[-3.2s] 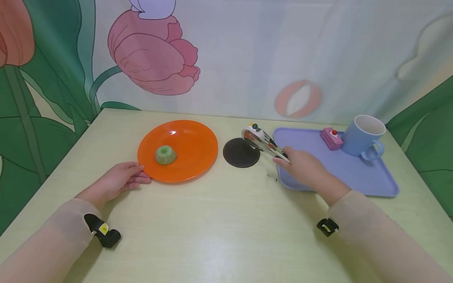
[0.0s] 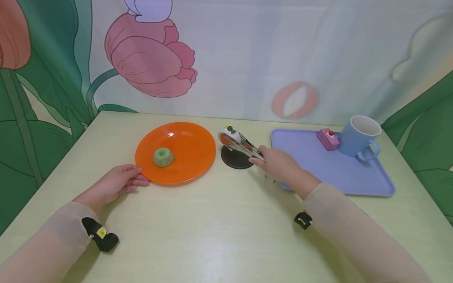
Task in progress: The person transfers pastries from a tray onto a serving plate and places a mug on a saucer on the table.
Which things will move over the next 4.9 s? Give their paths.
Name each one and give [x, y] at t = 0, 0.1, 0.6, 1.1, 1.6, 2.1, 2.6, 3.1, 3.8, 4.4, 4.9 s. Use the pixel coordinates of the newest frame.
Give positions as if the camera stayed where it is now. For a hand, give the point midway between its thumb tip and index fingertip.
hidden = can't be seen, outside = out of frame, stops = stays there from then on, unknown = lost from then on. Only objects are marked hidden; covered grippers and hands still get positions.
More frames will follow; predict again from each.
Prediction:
metal tongs: [246, 148] [245, 148] [242, 148] [240, 149] [236, 148] [229, 148] [225, 150] [215, 151] [211, 152] [208, 149] [207, 146]
white roll cake with fruit topping: [230, 135] [229, 135] [226, 136] [224, 137] [221, 136] [214, 137] [210, 139] [200, 142] [196, 143] [194, 140] [192, 137]
right hand: [253, 158] [252, 158] [250, 158] [248, 159] [246, 159] [239, 159] [235, 160] [227, 161] [223, 162] [220, 160] [219, 158]

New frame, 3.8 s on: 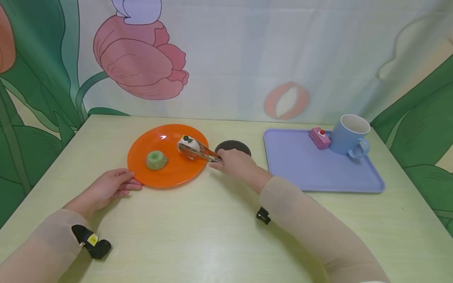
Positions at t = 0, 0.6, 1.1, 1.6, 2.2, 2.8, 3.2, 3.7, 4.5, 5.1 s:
metal tongs: [204, 153] [202, 151] [201, 148] [199, 143] [196, 144] [194, 145] [192, 144] [190, 145] [188, 146] [185, 146]
white roll cake with fruit topping: [189, 145] [187, 142] [185, 139] [184, 133] [181, 134] [179, 137] [178, 137] [176, 138] [175, 139] [172, 139]
right hand: [216, 163] [214, 162] [213, 159] [210, 152] [209, 154] [207, 154] [206, 153] [204, 154] [202, 155] [200, 155]

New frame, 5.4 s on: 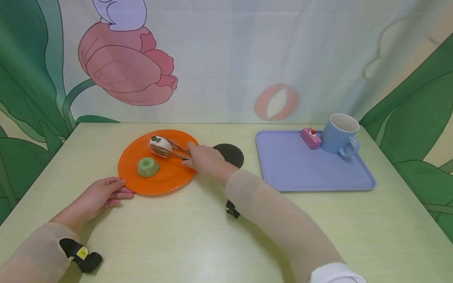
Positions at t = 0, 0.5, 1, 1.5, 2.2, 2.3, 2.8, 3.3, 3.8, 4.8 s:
metal tongs: [175, 151] [172, 151] [171, 152] [170, 152] [169, 152] [169, 153] [170, 154] [175, 154] [180, 154] [191, 154]
right hand: [190, 159] [188, 159] [186, 159] [185, 159] [183, 159] [183, 159] [185, 160] [189, 162] [195, 163] [206, 163]

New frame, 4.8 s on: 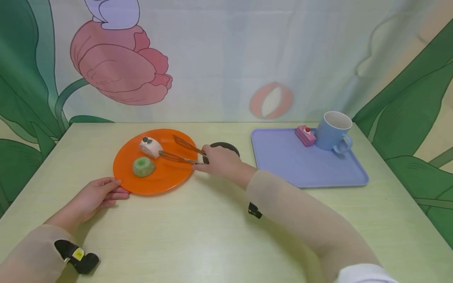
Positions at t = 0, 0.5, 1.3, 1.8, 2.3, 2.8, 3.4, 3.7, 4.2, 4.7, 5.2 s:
metal tongs: [187, 153] [199, 153] [222, 152] [236, 151] [247, 150] [259, 148] [273, 148] [282, 148] [293, 149] [302, 150] [309, 152]
right hand: [202, 162] [211, 161] [230, 156] [243, 158] [253, 155] [262, 154] [275, 156] [282, 156] [292, 157] [300, 156] [306, 158]

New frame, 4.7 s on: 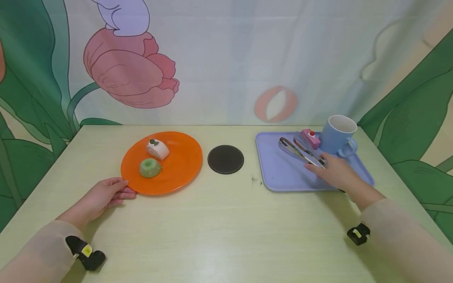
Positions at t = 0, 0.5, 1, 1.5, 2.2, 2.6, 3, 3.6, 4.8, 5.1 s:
metal tongs: [306, 153] [314, 155] [320, 156] [328, 156] [329, 153] [329, 151] [326, 150] [321, 149] stops
right hand: [305, 159] [311, 161] [316, 161] [322, 162] [325, 159] [326, 157] [322, 156] [317, 155] [314, 160] [316, 162]

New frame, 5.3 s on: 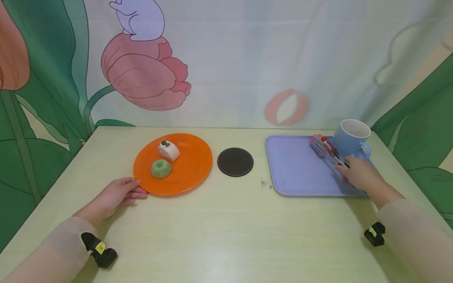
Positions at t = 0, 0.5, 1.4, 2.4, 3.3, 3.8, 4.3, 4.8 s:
metal tongs: [333, 155] [331, 157] [324, 162] [315, 163] [305, 164] [298, 163] [288, 164] [272, 163]
pink cake slice: [321, 143] [317, 145] [307, 149] [297, 150] [287, 150] [279, 151] [268, 152] [252, 151]
right hand: [329, 167] [328, 170] [322, 174] [315, 174] [306, 175] [300, 174] [292, 174] [276, 170]

